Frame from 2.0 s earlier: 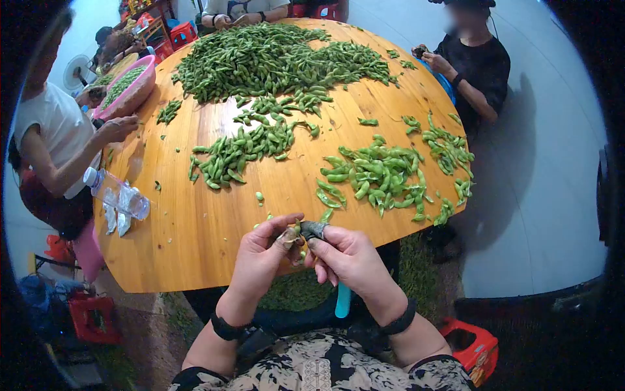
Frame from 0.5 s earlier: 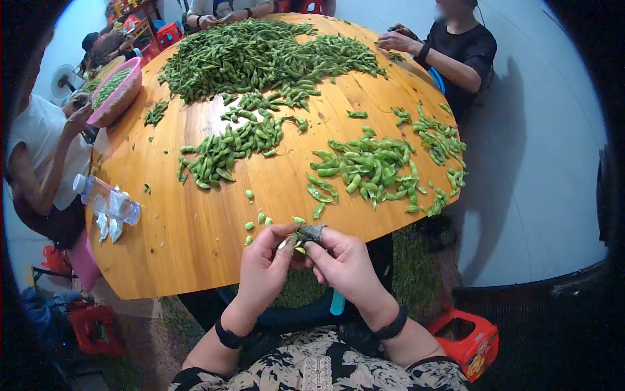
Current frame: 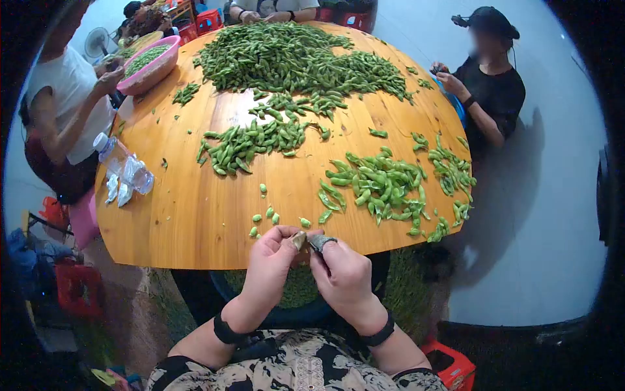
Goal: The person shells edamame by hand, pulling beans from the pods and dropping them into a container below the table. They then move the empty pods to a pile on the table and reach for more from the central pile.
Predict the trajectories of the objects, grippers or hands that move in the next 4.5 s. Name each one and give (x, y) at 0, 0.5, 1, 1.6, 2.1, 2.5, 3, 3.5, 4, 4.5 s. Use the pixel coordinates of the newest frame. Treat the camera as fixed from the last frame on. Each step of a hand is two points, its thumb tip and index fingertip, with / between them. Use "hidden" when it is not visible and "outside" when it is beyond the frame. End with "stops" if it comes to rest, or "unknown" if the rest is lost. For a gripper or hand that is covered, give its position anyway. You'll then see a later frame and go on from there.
small knife with turquoise handle: hidden hidden hidden hidden hidden (375, 236) (365, 247) (353, 259) (332, 255) (332, 249)
green edamame pod: (306, 244) (314, 248) (313, 259) (302, 264) (321, 233) (328, 214) hidden hidden hidden hidden
green edamame pod: hidden hidden hidden hidden hidden hidden hidden (239, 160) (305, 202) (313, 198)
left hand: (299, 237)/(302, 231) (306, 241)/(310, 242) (307, 256)/(309, 258) (298, 268)/(298, 260) (273, 251)/(277, 244) (260, 208)/(260, 190) (308, 290)/(317, 281) (234, 171)/(236, 170) (298, 208)/(310, 186) (305, 206)/(319, 186)
right hand: (312, 254)/(318, 246) (320, 261)/(326, 257) (316, 270)/(323, 268) (308, 267)/(313, 267) (329, 243)/(332, 240) (338, 219)/(343, 212) (344, 220)/(349, 219) (337, 228)/(335, 220) (313, 214)/(307, 221) (318, 208)/(311, 207)

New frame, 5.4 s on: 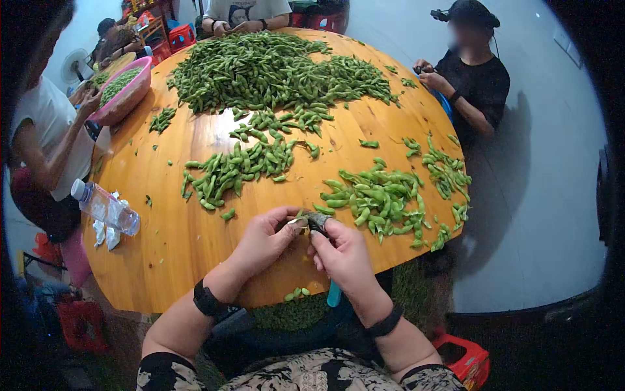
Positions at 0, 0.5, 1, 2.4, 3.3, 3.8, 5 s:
small knife with turquoise handle: (333, 277) (327, 281) (325, 284) (323, 284) (372, 272) (380, 273) (352, 283)
green edamame pod: (302, 220) (300, 226) (298, 228) (308, 231) (361, 216) hidden hidden
green edamame pod: hidden hidden hidden hidden hidden (208, 200) (319, 231)
left hand: (297, 217)/(306, 213) (293, 228)/(309, 218) (300, 230)/(304, 221) (300, 230)/(305, 225) (308, 247)/(313, 243) (225, 223)/(223, 212) (314, 233)/(321, 221)
right hand: (310, 236)/(302, 226) (312, 239)/(306, 236) (309, 240)/(301, 231) (310, 240)/(305, 231) (366, 228)/(361, 230) (374, 229)/(369, 229) (333, 238)/(326, 245)

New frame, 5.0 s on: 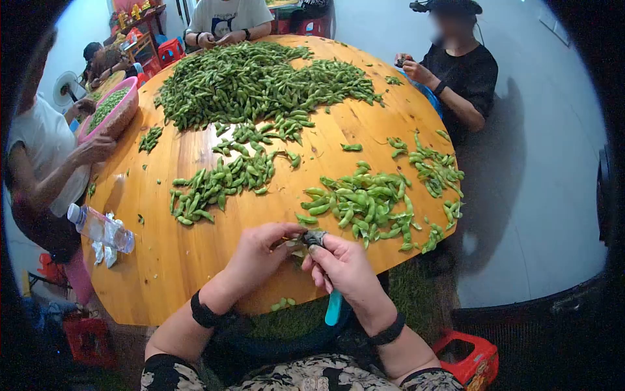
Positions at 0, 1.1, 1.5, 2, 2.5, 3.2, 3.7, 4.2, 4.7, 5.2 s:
small knife with turquoise handle: (333, 292) (324, 291) (329, 287) (329, 287) (329, 294) (325, 289) stops
green edamame pod: (298, 241) (291, 242) (293, 236) (297, 239) (293, 238) (294, 238) (296, 237) (290, 228) (294, 224) (297, 226)
left hand: (294, 244)/(300, 231) (288, 245)/(290, 231) (289, 240)/(291, 229) (291, 243)/(293, 233) (283, 235)/(294, 234) (286, 243)/(295, 220) (289, 239)/(296, 228) (283, 228)/(293, 221) (287, 239)/(292, 220) (287, 239)/(293, 222)
right hand: (312, 248)/(305, 256) (303, 250)/(295, 246) (307, 246)/(297, 247) (309, 247)/(303, 253) (312, 245)/(301, 241) (307, 242)/(299, 238) (304, 244)/(295, 234) (305, 240)/(295, 233) (302, 246)/(293, 249) (305, 240)/(296, 234)

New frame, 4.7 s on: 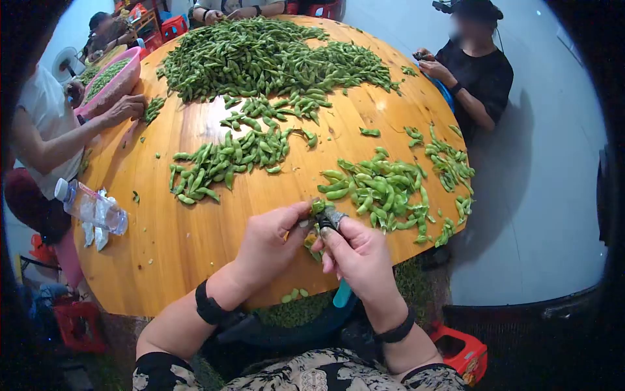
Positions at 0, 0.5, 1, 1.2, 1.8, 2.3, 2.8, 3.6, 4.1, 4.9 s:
small knife with turquoise handle: (344, 279) (344, 277) (351, 281) (346, 284) hidden hidden hidden hidden hidden (395, 256)
green edamame pod: (316, 208) (317, 210) (321, 221) (316, 226) (311, 221) (358, 193) hidden hidden hidden hidden
left hand: (306, 224)/(313, 203) (306, 224)/(312, 206) (309, 231)/(317, 211) (303, 227)/(310, 213) (293, 219)/(308, 215) (304, 241)/(307, 233) (292, 229)/(286, 225) (286, 216)/(281, 212) (317, 256)/(313, 249) (250, 187)/(243, 183)
right hand: (325, 232)/(314, 236) (326, 227)/(316, 219) (330, 233)/(319, 228) (322, 236)/(313, 230) (327, 231)/(326, 227) (363, 212)/(368, 216) (337, 237)/(345, 238) (360, 213)/(364, 212) (359, 216)/(363, 212) (366, 215)/(354, 203)

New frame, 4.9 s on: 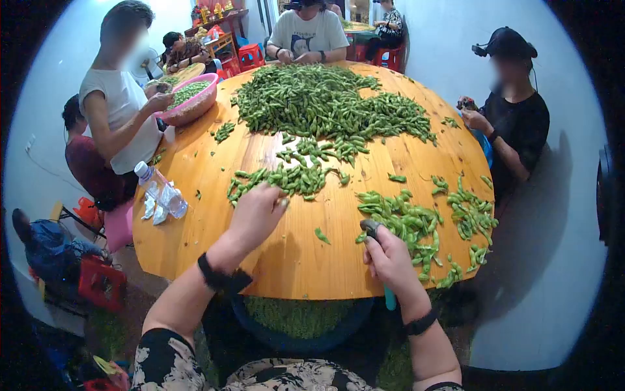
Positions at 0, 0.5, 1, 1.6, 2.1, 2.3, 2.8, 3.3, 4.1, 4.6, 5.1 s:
small knife with turquoise handle: (387, 282) (359, 277) (339, 276) (335, 276) (335, 279) (330, 281) (328, 279) (327, 281) (345, 303) (386, 290) (364, 287)
green edamame pod: (278, 194) (303, 201) (316, 231) (319, 227) (318, 225) (312, 228) (315, 226) (313, 227) (323, 253) (382, 233) hidden
left hand: (284, 204)/(280, 200) (302, 208)/(304, 200) (311, 238)/(327, 216) (312, 227)/(327, 220) (315, 226)/(324, 223) (310, 220)/(324, 222) (313, 225)/(320, 222) (312, 230)/(324, 226) (311, 266)/(318, 256) (281, 167)/(274, 166) (277, 167)/(274, 159)
right hand: (367, 241)/(361, 231) (340, 239)/(333, 235) (323, 237)/(317, 241) (329, 232)/(323, 235) (326, 238)/(321, 232) (320, 242)/(317, 236) (323, 241)/(321, 229) (324, 240)/(321, 228) (338, 260)/(332, 250) (389, 250)/(384, 253) (355, 244)/(354, 231)

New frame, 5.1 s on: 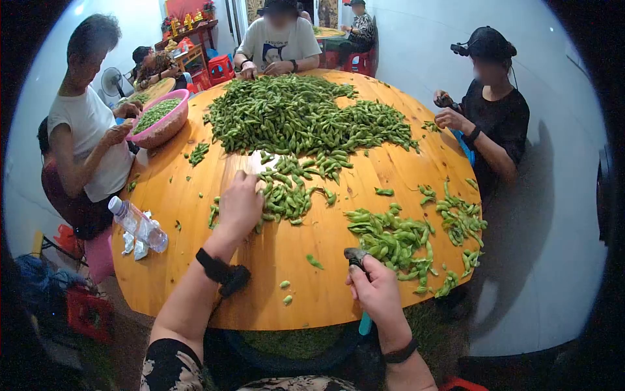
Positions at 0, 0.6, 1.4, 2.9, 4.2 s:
small knife with turquoise handle: (366, 311) (348, 304) (329, 311) (325, 311) (367, 317)
green edamame pod: (256, 184) (283, 221) (313, 260) (306, 257) (335, 268)
left hand: (260, 193)/(256, 184) (287, 225)/(290, 211) (305, 265)/(316, 249) (294, 259)/(309, 260) (291, 234)/(293, 222)
right hand: (353, 269)/(349, 255) (331, 263)/(321, 258) (320, 266)/(316, 271) (317, 268)/(311, 259) (355, 277)/(348, 270)

